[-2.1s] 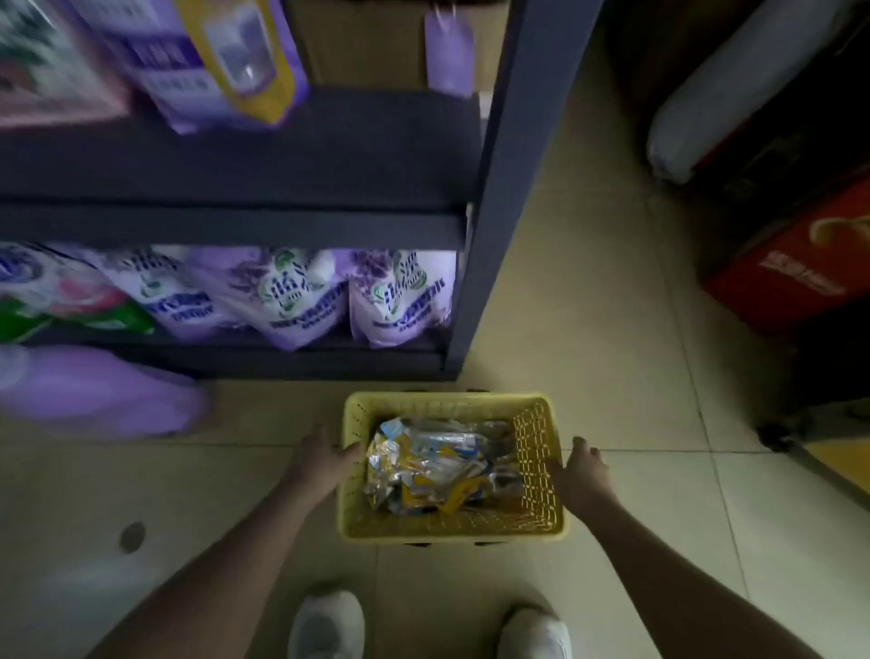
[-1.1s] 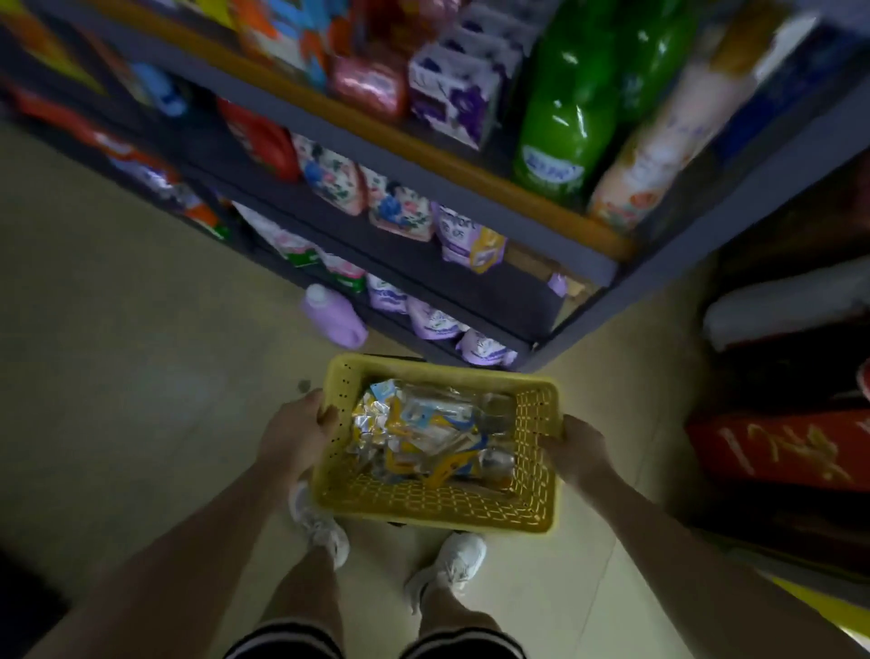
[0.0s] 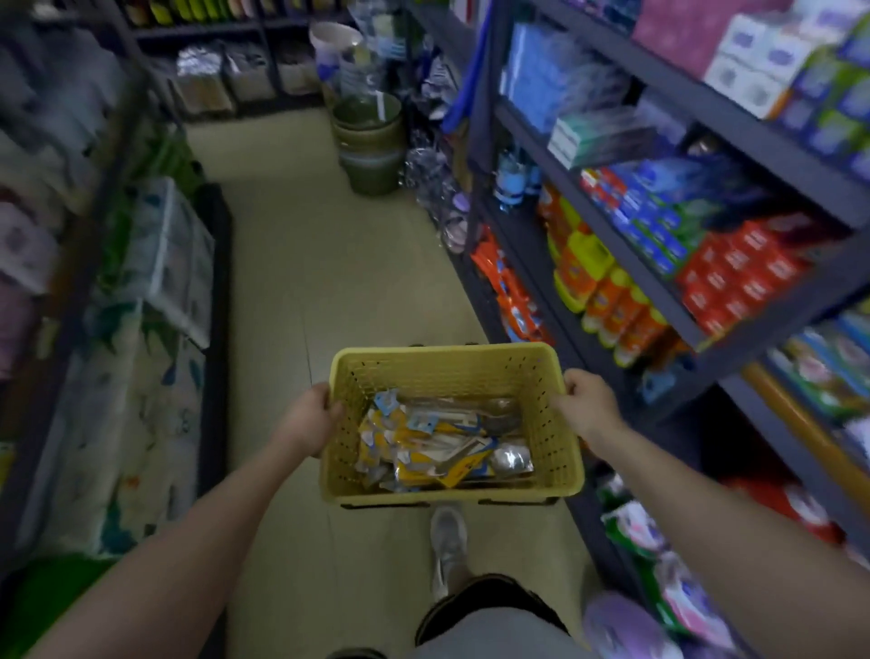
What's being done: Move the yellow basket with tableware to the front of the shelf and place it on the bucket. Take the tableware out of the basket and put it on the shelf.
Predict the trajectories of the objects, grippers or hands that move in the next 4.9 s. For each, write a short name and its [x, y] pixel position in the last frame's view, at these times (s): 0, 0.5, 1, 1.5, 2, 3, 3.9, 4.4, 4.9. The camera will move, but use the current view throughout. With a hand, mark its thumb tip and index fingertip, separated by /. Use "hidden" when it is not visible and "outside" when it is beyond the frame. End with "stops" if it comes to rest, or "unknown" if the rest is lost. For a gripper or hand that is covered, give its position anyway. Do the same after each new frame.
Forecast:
yellow plastic basket: [450, 424] [355, 207] [326, 102] [313, 44] [314, 23] [368, 97] [369, 119] stops
left hand: [340, 401]/[339, 401] [275, 198]/[275, 208] [265, 85]/[268, 90] [265, 33]/[266, 38] [276, 9]/[278, 11] [363, 72]/[366, 73] [365, 90]/[369, 98] [367, 108]/[378, 111] [372, 119]/[381, 121]
right hand: [555, 405]/[570, 403] [425, 189]/[431, 179] [378, 91]/[381, 94] [352, 32]/[354, 31] [350, 21]/[352, 25] [376, 107]/[378, 109] [367, 126]/[376, 126] stops

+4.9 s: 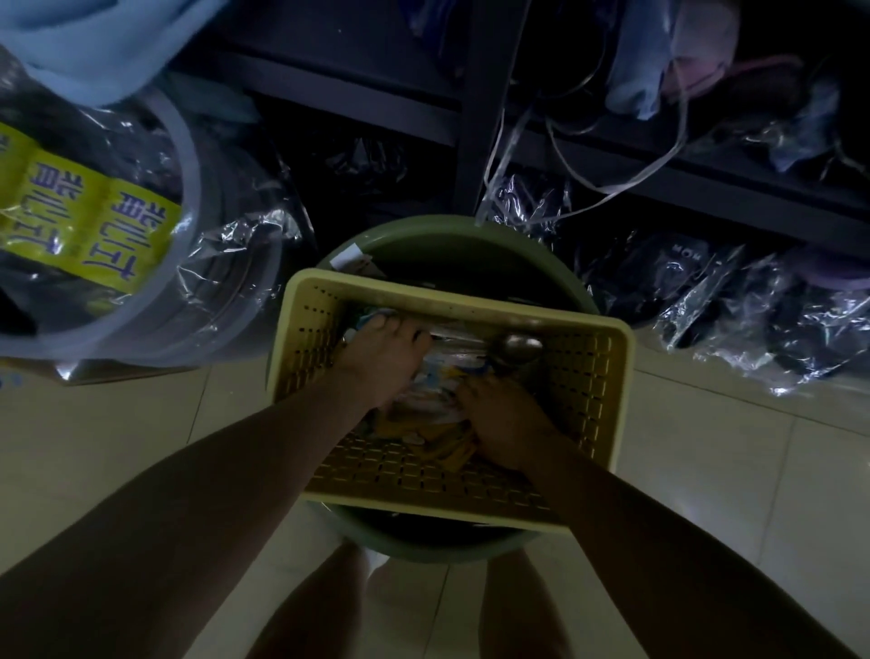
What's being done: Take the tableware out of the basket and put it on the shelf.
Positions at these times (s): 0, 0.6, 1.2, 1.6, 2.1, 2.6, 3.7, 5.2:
bunch of yellow-carded spoon packets: [455, 394] [541, 360] hidden hidden hidden hidden hidden hidden
left hand: [407, 364]/[421, 327] [424, 342]/[422, 349] unknown
right hand: [462, 420]/[447, 377] [520, 370]/[511, 360] unknown

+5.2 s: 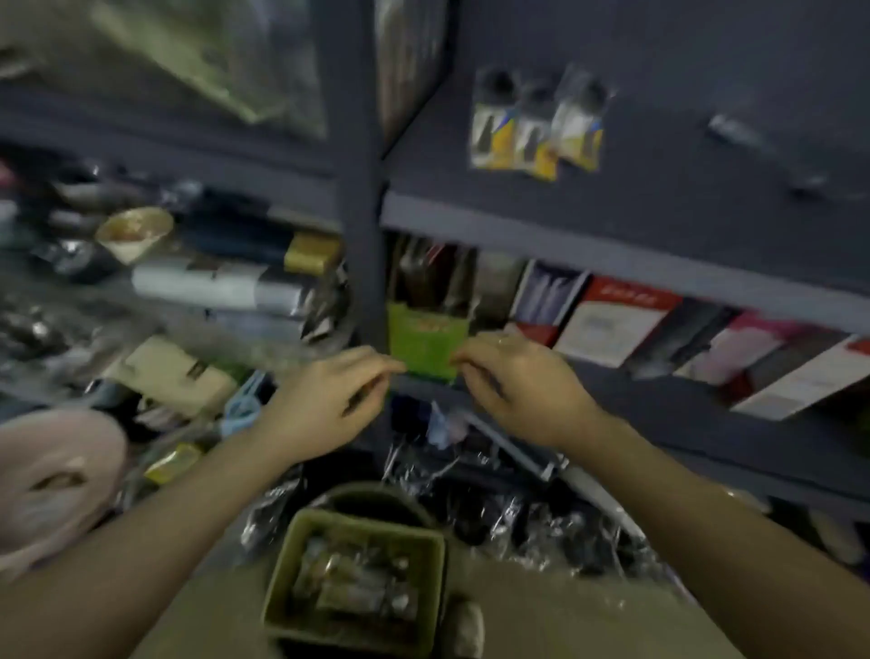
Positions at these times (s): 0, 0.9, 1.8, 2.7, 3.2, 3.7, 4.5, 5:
pair of yellow-carded spoon packets: hidden hidden [339, 581] [360, 562] [329, 571] [306, 518] [554, 122] [610, 95]
stack of yellow-carded spoon packets: hidden hidden [384, 572] [406, 565] [389, 560] [404, 535] [717, 131] [636, 126]
left hand: [389, 385]/[408, 373] [326, 577]/[337, 557] [320, 580]/[321, 561] [378, 546]/[375, 558] [342, 561]/[341, 558] [348, 447]/[349, 417] [583, 92]/[533, 82] [581, 133]/[574, 123]
right hand: [462, 362]/[452, 367] [357, 611]/[360, 570] [391, 577]/[392, 580] [408, 569]/[408, 572] [394, 561]/[394, 575] [387, 468]/[401, 481] [679, 149]/[683, 134] [603, 110]/[601, 136]

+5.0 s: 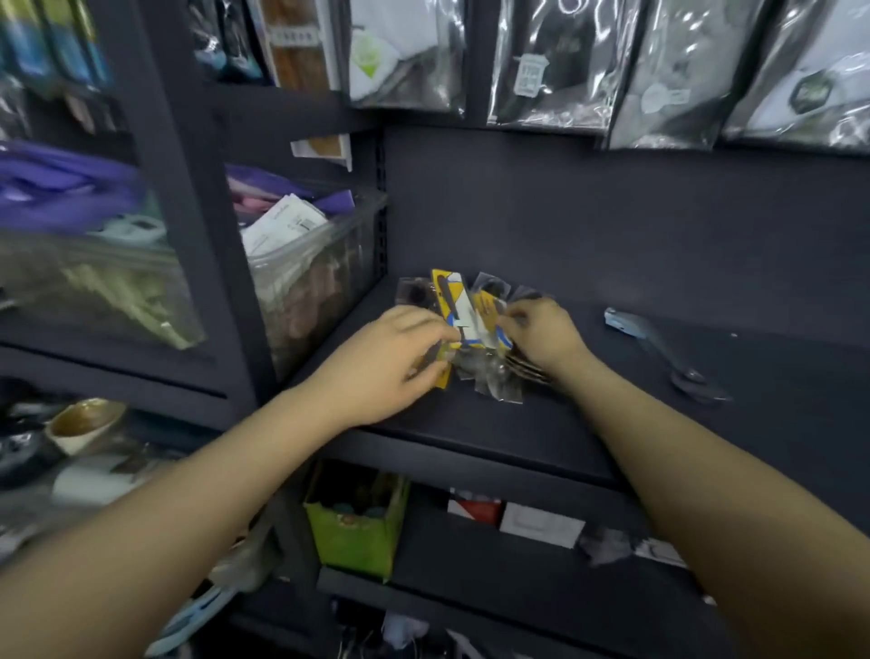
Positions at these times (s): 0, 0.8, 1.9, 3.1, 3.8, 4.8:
pair of yellow-carded spoon packets: [469, 333] hidden hidden hidden [303, 415] hidden
stack of yellow-carded spoon packets: [514, 340] hidden hidden hidden [532, 337] [532, 337]
bunch of white-and-yellow spoon packets: hidden hidden outside outside outside [493, 316]
blue-tagged spoon packets: hidden hidden outside outside [309, 638] [673, 351]
left hand: [446, 365]/[451, 346] outside outside outside outside [500, 315]/[490, 313]
right hand: [498, 315]/[504, 332] outside outside outside outside [674, 375]/[664, 366]

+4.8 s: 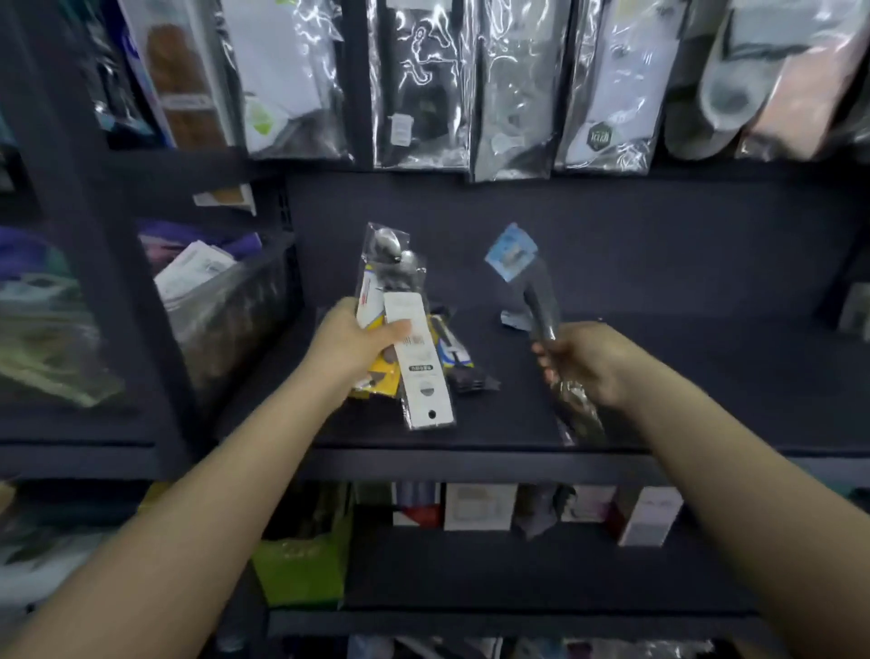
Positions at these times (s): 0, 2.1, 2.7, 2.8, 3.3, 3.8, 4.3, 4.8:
blue-tagged spoon packets: [544, 333] hidden hidden hidden hidden hidden [492, 322] [492, 322]
single yellow-carded utensil packet: hidden outside outside outside outside outside outside [440, 367]
blue-tagged spoon packet: hidden outside outside outside outside outside outside [483, 426]
green-tagged chopsticks packet: hidden outside outside outside outside outside outside [533, 381]
left hand: [406, 324]/[398, 324] outside outside unknown
right hand: [549, 352]/[538, 345] outside outside outside outside outside outside [487, 435]/[496, 455]

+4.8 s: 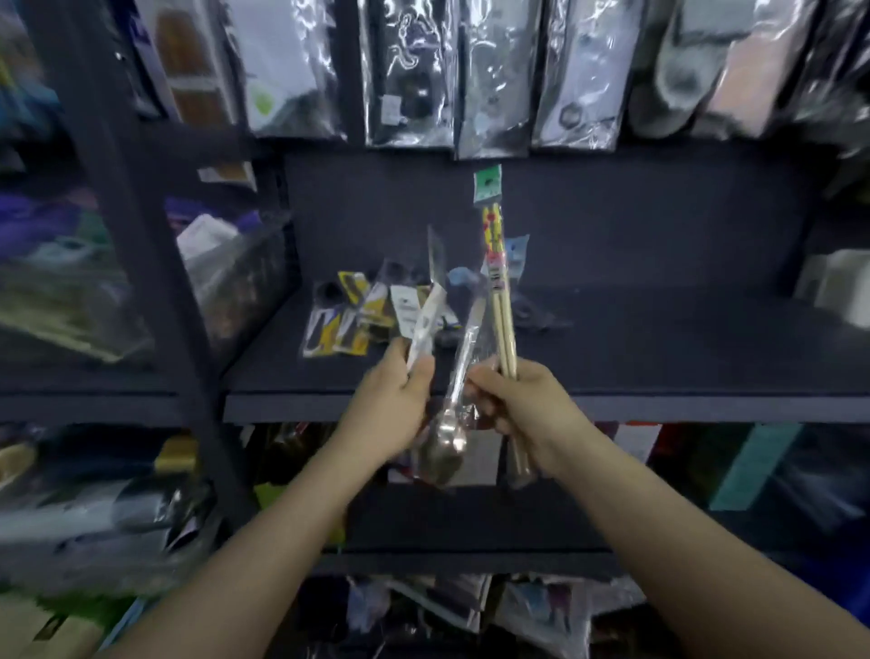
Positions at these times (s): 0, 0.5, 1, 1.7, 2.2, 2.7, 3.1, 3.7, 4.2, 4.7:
blue-tagged spoon packet: [465, 367] [533, 302] [512, 294] [512, 294] [512, 294] hidden hidden hidden hidden hidden
green-tagged chopsticks packet: [502, 312] [544, 242] [715, 288] [831, 311] hidden hidden hidden hidden hidden hidden
left hand: [431, 347]/[431, 353] [461, 311]/[443, 300] [656, 298]/[643, 294] [629, 332]/[625, 330] [241, 646]/[259, 614] outside outside unknown
right hand: [468, 372]/[475, 385] [524, 291]/[533, 291] [748, 316]/[736, 307] [672, 344]/[652, 342] [338, 628]/[341, 655] outside outside outside outside outside

